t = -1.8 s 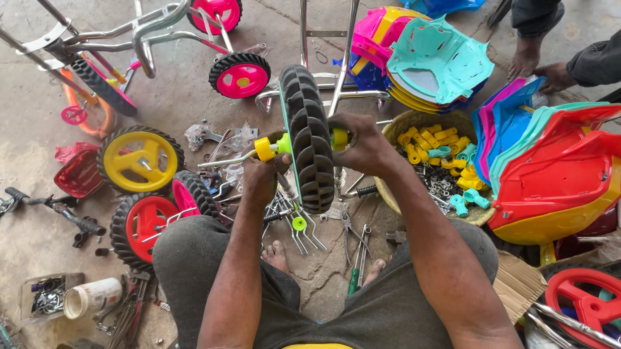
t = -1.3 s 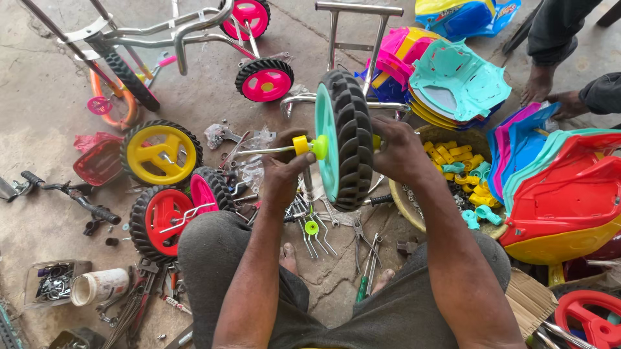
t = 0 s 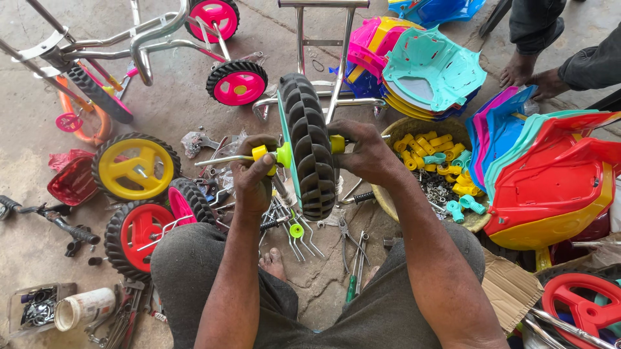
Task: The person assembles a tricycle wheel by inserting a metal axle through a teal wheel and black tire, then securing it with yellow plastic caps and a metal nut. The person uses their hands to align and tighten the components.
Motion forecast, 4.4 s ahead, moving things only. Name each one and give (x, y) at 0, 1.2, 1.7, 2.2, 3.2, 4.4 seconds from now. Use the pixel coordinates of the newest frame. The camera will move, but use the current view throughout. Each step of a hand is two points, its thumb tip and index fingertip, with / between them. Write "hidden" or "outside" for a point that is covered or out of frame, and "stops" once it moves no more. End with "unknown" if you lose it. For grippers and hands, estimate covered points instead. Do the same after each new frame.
chrome tricycle frame without wheels: (322, 70) (304, 72) (305, 70) (310, 71) (296, 76) (294, 76)
left hand: (269, 158)/(271, 139) (291, 165)/(275, 136) (289, 166)/(276, 136) (284, 165)/(275, 141) (255, 144)/(276, 151) (273, 169)/(277, 142)
right hand: (322, 163)/(317, 134) (324, 159)/(320, 135) (322, 157)/(319, 134) (320, 158)/(320, 132) (317, 171)/(318, 150) (321, 162)/(313, 143)

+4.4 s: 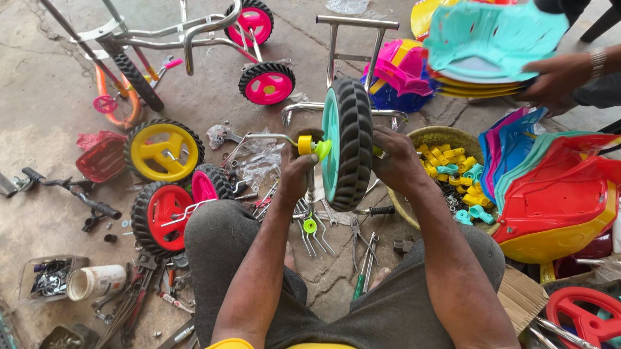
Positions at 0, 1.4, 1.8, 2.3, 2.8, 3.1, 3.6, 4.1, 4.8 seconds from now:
teal wheel with black tire and crank axle: (346, 144) (353, 148) (351, 147) (353, 148) (354, 146) (363, 146) (364, 150) (366, 155) (332, 136)
yellow plastic axle cap: hidden (384, 148) (382, 149) (383, 148) hidden hidden hidden hidden (373, 134)
yellow plastic axle cap: (305, 145) (311, 149) (308, 151) (310, 148) (312, 147) (314, 149) (317, 153) (320, 157) (292, 142)
left hand: (314, 159)/(319, 135) (330, 162)/(324, 140) (331, 165)/(326, 143) (308, 144)/(320, 140) (301, 140)/(318, 143) (315, 132)/(327, 137) (320, 132)/(330, 145) (347, 146)/(330, 148) (300, 127)/(300, 127)
right hand: (360, 156)/(356, 137) (368, 165)/(372, 141) (367, 163)/(368, 139) (363, 161)/(371, 144) (365, 148)/(369, 150) (369, 149)/(373, 148) (371, 161)/(379, 151) (383, 158)/(387, 153) (416, 188)/(425, 173)

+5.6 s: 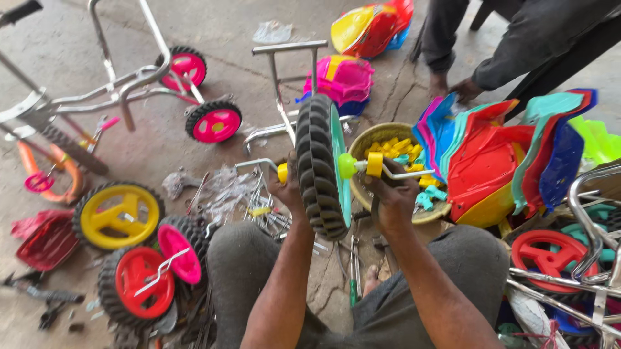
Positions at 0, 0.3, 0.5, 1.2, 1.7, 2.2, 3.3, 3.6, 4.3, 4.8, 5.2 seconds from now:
teal wheel with black tire and crank axle: (323, 167) (321, 167) (317, 170) (310, 157) (299, 150) (300, 155) (308, 162) (314, 168) (316, 170) (314, 169) (317, 165)
yellow plastic axle cap: (375, 165) (373, 166) (370, 172) (379, 162) (364, 157) (378, 165) (362, 170) (357, 172) (366, 168) (380, 171) (385, 175)
yellow plastic axle cap: (283, 173) (281, 172) (278, 175) (273, 161) (262, 161) (261, 165) (271, 167) (278, 173) hidden hidden (280, 174)
left hand: (292, 161)/(292, 163) (291, 158)/(292, 161) (288, 162)/(291, 163) (282, 152)/(284, 151) (271, 153)/(272, 156) (269, 149)/(270, 150) (283, 158)/(288, 159) (283, 170)/(294, 164) (292, 168)/(302, 162) (283, 170)/(302, 162) (277, 170)/(293, 163)
right hand: (366, 178)/(377, 157) (364, 184)/(374, 155) (377, 186)/(375, 152) (396, 157)/(397, 143) (345, 180)/(349, 156) (379, 189)/(374, 143) (348, 183)/(353, 154) (340, 182)/(342, 160) (352, 178)/(355, 156) (364, 174)/(367, 159) (374, 169)/(381, 156)

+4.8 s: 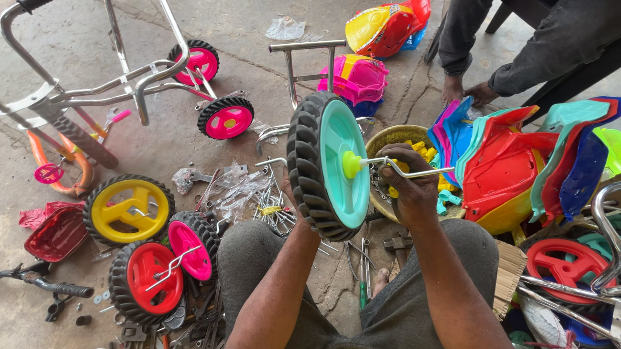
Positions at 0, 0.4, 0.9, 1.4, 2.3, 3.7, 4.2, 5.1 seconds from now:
teal wheel with black tire and crank axle: (329, 166) (332, 162) (327, 153) (299, 147) (288, 164) (298, 154) (300, 154) (321, 152)
yellow plastic axle cap: (399, 171) (404, 176) (458, 162) (423, 195) hidden hidden hidden (441, 166)
yellow plastic axle cap: hidden (292, 170) (287, 162) hidden hidden hidden hidden (284, 158)
left hand: (295, 166)/(315, 158) (289, 166)/(306, 159) (297, 158)/(302, 160) (306, 157)/(312, 160) (292, 174)/(298, 177) (309, 162)/(316, 164) (311, 173)/(318, 174) (291, 153)/(301, 148)
right hand: (383, 173)/(386, 158) (393, 168)/(400, 156) (483, 143)/(467, 141) (420, 180)/(421, 184) (399, 188)/(395, 185) (424, 202)/(419, 198) (422, 208)/(420, 209) (455, 142)/(447, 134)

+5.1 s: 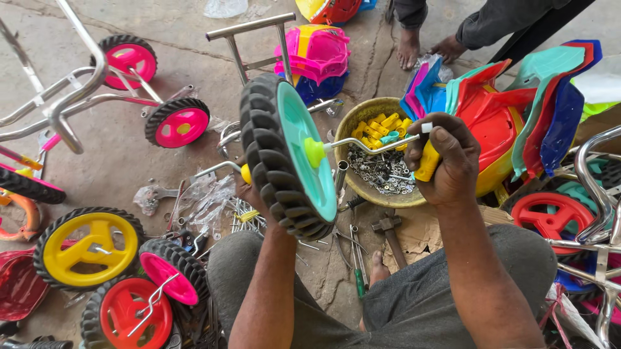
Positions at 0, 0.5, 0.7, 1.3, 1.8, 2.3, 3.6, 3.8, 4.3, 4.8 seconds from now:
teal wheel with black tire and crank axle: (288, 157) (293, 154) (302, 157) (293, 157) (303, 158) (307, 155) (305, 153) (295, 152) (310, 153) (305, 160)
yellow plastic axle cap: (428, 160) (405, 176) (376, 188) (433, 160) (432, 162) (435, 154) (422, 151) (410, 146) (373, 152) (359, 156)
yellow plastic axle cap: (246, 174) (250, 169) (257, 169) (250, 171) (256, 172) (257, 171) (257, 172) (247, 172) (262, 172) (256, 172)
small white plastic spacer: (427, 127) (401, 145) (365, 146) (341, 145) (349, 150) (350, 147) (348, 145) (338, 140) (353, 144) (346, 156)
left hand: (253, 165)/(263, 158) (259, 154)/(262, 155) (267, 158)/(270, 156) (261, 158)/(266, 156) (261, 156)/(268, 156) (265, 154)/(268, 156) (262, 154)/(268, 154) (254, 154)/(261, 155) (269, 158)/(277, 156) (264, 156)/(269, 159)
right hand: (441, 129)/(430, 120) (411, 147)/(407, 140) (367, 164)/(370, 142) (453, 132)/(435, 118) (451, 128)/(434, 129) (451, 122)/(423, 128) (454, 130)/(422, 127) (426, 141)/(408, 124) (393, 154)/(386, 130) (365, 169)/(361, 137)

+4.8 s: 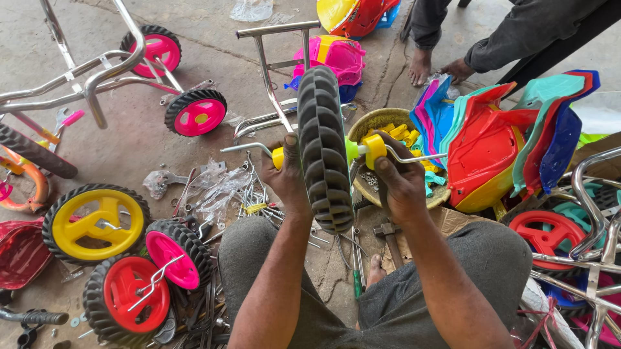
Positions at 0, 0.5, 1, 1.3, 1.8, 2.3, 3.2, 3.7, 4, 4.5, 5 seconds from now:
teal wheel with black tire and crank axle: (325, 150) (333, 139) (323, 144) (322, 145) (317, 143) (318, 145) (320, 147) (319, 143) (318, 146) (317, 147) (317, 151)
yellow plastic axle cap: (375, 150) (370, 136) (356, 139) (354, 140) (349, 136) (349, 138) (352, 143) (351, 137) (349, 140) (345, 140) (346, 144)
yellow plastic axle cap: (278, 157) (286, 152) (288, 158) (287, 161) (284, 161) (284, 162) (286, 163) (284, 158) (283, 161) (290, 162) (290, 167)
chrome tricycle frame without wheels: (286, 82) (286, 82) (288, 83) (291, 82) (300, 75) (301, 71) (286, 92) (288, 84) (294, 87) (295, 85) (301, 85)
left hand: (288, 142)/(291, 147) (283, 146)/(296, 140) (290, 160)/(291, 148) (285, 160)/(291, 151) (274, 159)/(286, 147) (278, 160)/(286, 148) (282, 164)/(289, 155) (289, 162)/(289, 168) (284, 160)/(286, 174) (300, 173)/(292, 147) (299, 172)/(296, 155)
right hand: (380, 162)/(378, 134) (364, 149)/(360, 126) (353, 155)/(347, 142) (353, 155)/(345, 143) (351, 152)/(343, 144) (350, 154)/(343, 142) (346, 156)/(339, 144) (346, 155)/(339, 147) (346, 157)/(341, 146) stops

